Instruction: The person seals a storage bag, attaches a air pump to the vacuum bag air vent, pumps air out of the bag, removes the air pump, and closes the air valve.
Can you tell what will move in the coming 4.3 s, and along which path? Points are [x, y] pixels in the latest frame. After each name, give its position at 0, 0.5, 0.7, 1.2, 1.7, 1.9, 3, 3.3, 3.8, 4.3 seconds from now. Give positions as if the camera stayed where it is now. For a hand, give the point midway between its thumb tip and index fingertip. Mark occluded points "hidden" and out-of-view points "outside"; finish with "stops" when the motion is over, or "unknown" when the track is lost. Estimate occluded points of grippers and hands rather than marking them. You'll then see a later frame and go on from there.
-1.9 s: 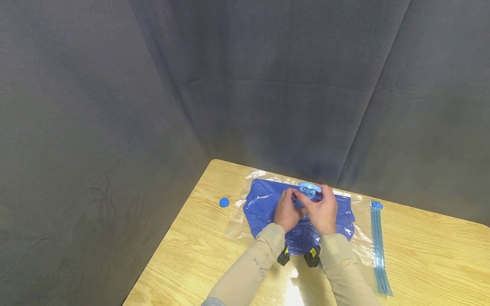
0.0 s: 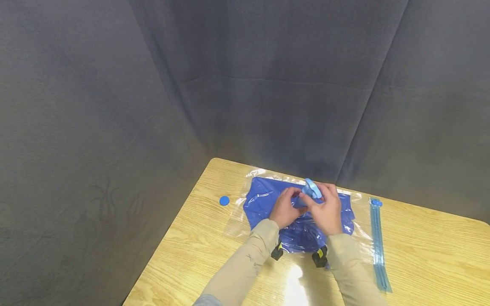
light blue hand air pump: [304, 198] [304, 198] [304, 199] [303, 199] [303, 200] [304, 200] [305, 200] [303, 208] [306, 214] [315, 211]
left hand: [302, 197] [302, 196] [301, 197] [298, 198] [300, 198] [301, 199] [302, 198] [301, 203] [305, 209] [298, 207]
right hand: [302, 188] [310, 187] [308, 188] [303, 190] [303, 190] [304, 190] [311, 191] [313, 208] [306, 220] [315, 220]

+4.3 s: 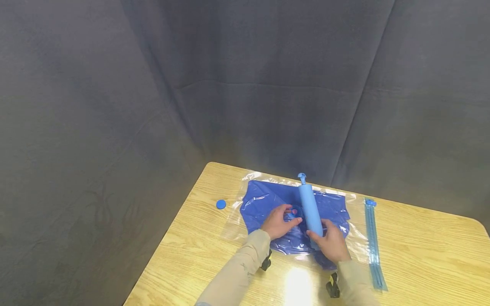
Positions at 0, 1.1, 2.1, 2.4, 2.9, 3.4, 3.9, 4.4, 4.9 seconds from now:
light blue hand air pump: [311, 212] [392, 238] [400, 249] stops
left hand: [294, 209] [272, 216] [272, 216] unknown
right hand: [311, 221] [384, 247] [394, 256] [394, 258] [394, 258] [393, 250] [373, 232] [331, 232] [326, 234]

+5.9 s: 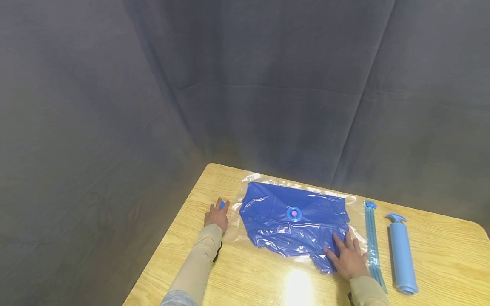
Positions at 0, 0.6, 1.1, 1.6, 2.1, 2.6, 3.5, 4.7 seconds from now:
round blue valve cap: [221, 205] hidden hidden [250, 204] [278, 210] [287, 212] [295, 213] [295, 214]
left hand: [229, 205] [227, 208] [225, 209] [252, 201] [279, 206] [288, 209] [295, 208] [295, 208]

